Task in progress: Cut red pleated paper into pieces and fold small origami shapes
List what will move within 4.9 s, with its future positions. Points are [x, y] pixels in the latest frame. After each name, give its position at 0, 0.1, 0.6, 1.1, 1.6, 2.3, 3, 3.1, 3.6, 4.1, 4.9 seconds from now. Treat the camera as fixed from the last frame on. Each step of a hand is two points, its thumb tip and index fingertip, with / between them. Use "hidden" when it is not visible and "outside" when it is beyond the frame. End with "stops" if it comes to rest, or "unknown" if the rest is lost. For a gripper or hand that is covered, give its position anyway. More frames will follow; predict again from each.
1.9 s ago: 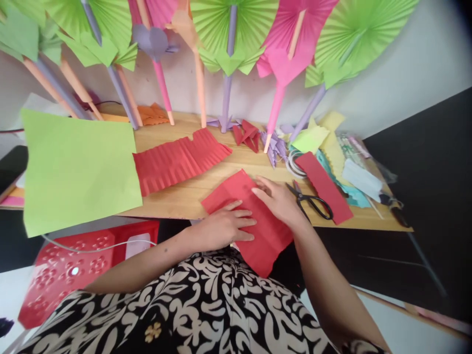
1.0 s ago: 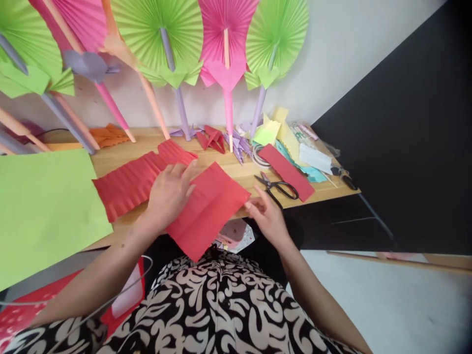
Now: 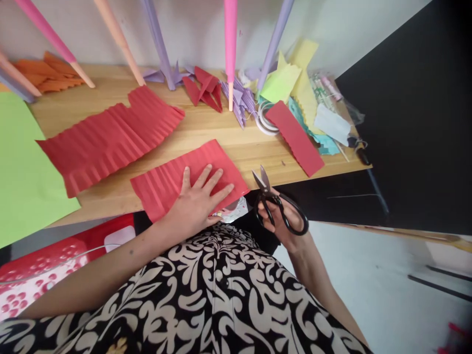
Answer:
black-handled scissors: [275, 203] [274, 210] [262, 216] [258, 215] [259, 213] [258, 214] [261, 212] [260, 212] [258, 211] stops
left hand: [221, 214]/[232, 187] [217, 211]/[235, 189] [215, 211]/[234, 193] [217, 211]/[235, 193] [215, 211]/[233, 194] [217, 212]/[233, 194] [220, 212]/[234, 195] [220, 212]/[234, 195] [219, 212]/[234, 195] [220, 212]/[236, 194] [222, 210]/[238, 195]
right hand: [280, 206]/[264, 188] [278, 215]/[261, 194] [263, 222]/[251, 207] [254, 215]/[247, 205] [255, 214]/[246, 210] [254, 214]/[246, 207] [254, 212]/[248, 209] [254, 213]/[248, 209] [251, 211]/[245, 206] [249, 209]/[245, 205] [248, 208]/[244, 205]

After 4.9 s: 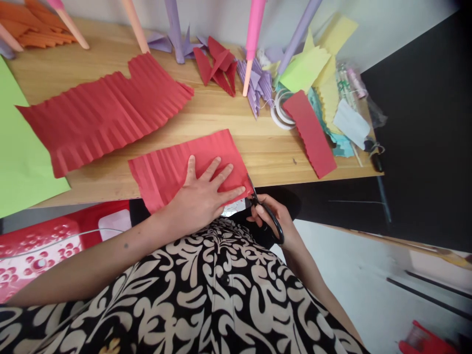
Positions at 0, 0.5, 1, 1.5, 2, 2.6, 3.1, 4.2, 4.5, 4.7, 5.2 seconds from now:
left hand: [225, 205]/[244, 190] [228, 204]/[248, 192] [231, 204]/[249, 192] [231, 205]/[248, 193] [229, 205]/[247, 193] [216, 208]/[237, 189] [217, 208]/[237, 193] [217, 208]/[239, 195] [217, 209]/[239, 197] [217, 210]/[239, 197] [218, 213]/[240, 201]

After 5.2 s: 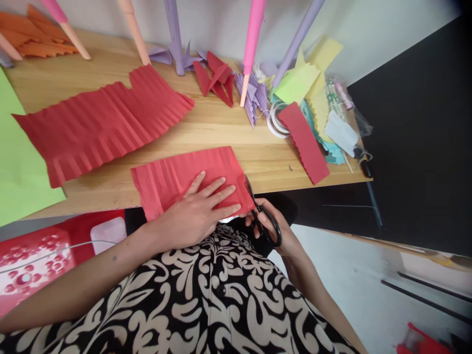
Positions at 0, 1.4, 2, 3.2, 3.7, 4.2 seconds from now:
right hand: [255, 213]/[248, 205] [252, 204]/[249, 205] [252, 205]/[248, 207] [250, 200]/[247, 206] [249, 200]/[245, 206] [248, 204]/[247, 209]

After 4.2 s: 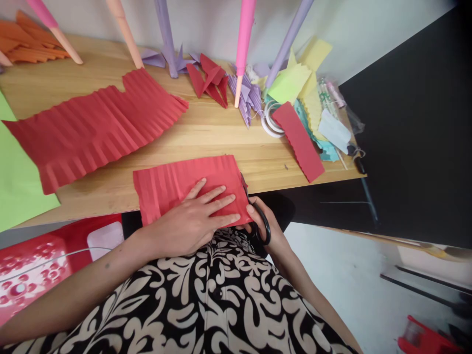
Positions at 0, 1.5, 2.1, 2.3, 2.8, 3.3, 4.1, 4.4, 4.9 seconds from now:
smaller red pleated paper sheet: [192, 194] [193, 197] [172, 179] [172, 179] [172, 179] [172, 179] [172, 179] [169, 181] [172, 190]
black-handled scissors: [254, 206] [254, 202] [256, 218] [254, 218] [253, 223] [246, 232] [276, 162] stops
left hand: [214, 229]/[240, 220] [212, 232]/[238, 224] [237, 211]/[240, 197] [243, 218]/[235, 213] [231, 214]/[227, 212] [217, 240]/[216, 247] unknown
right hand: [246, 204]/[244, 209] [252, 197]/[250, 213] [251, 225]/[254, 205] [252, 225]/[254, 206] [254, 236]/[254, 214] [245, 258]/[237, 240] [268, 171]/[272, 154] [210, 204]/[196, 177] [224, 204]/[208, 196]

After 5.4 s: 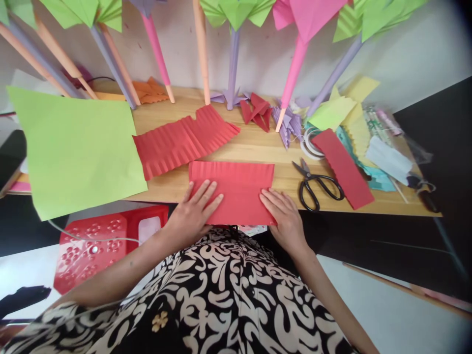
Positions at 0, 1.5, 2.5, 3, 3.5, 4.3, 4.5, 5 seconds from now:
smaller red pleated paper sheet: [232, 193] [243, 185] [247, 180] [245, 182] [246, 182] stops
left hand: [214, 224]/[224, 196] [210, 196]/[211, 197] [219, 170]/[221, 160] [219, 175]/[228, 174] [221, 176]/[228, 175] [220, 178]/[231, 180] [220, 179]/[231, 181] [225, 176]/[232, 171]
right hand: [272, 213]/[257, 194] [268, 201]/[265, 208] [270, 197]/[263, 192] [279, 182]/[280, 170] [280, 174]/[275, 177] [282, 174]/[278, 178] [280, 171]/[278, 179] [273, 175]/[269, 173]

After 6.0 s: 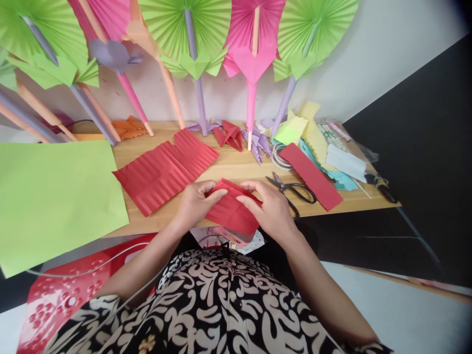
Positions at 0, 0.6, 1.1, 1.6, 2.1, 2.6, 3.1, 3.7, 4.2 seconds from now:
smaller red pleated paper sheet: [234, 207] [236, 207] [239, 210] [231, 192] [231, 196] stops
left hand: [227, 190]/[212, 201] [232, 189]/[220, 199] [228, 183]/[227, 185] [264, 224]/[257, 188] [234, 217]/[224, 189] [224, 212]/[224, 193] [221, 237]/[234, 223] [222, 233]/[229, 222] [228, 205]/[228, 187]
right hand: [241, 196]/[240, 187] [244, 191]/[244, 197] [246, 187]/[245, 187] [242, 183]/[242, 187] [243, 181]/[243, 183] [243, 181]/[243, 181] [252, 179]/[249, 179] [244, 227]/[240, 207] [247, 226]/[245, 205]

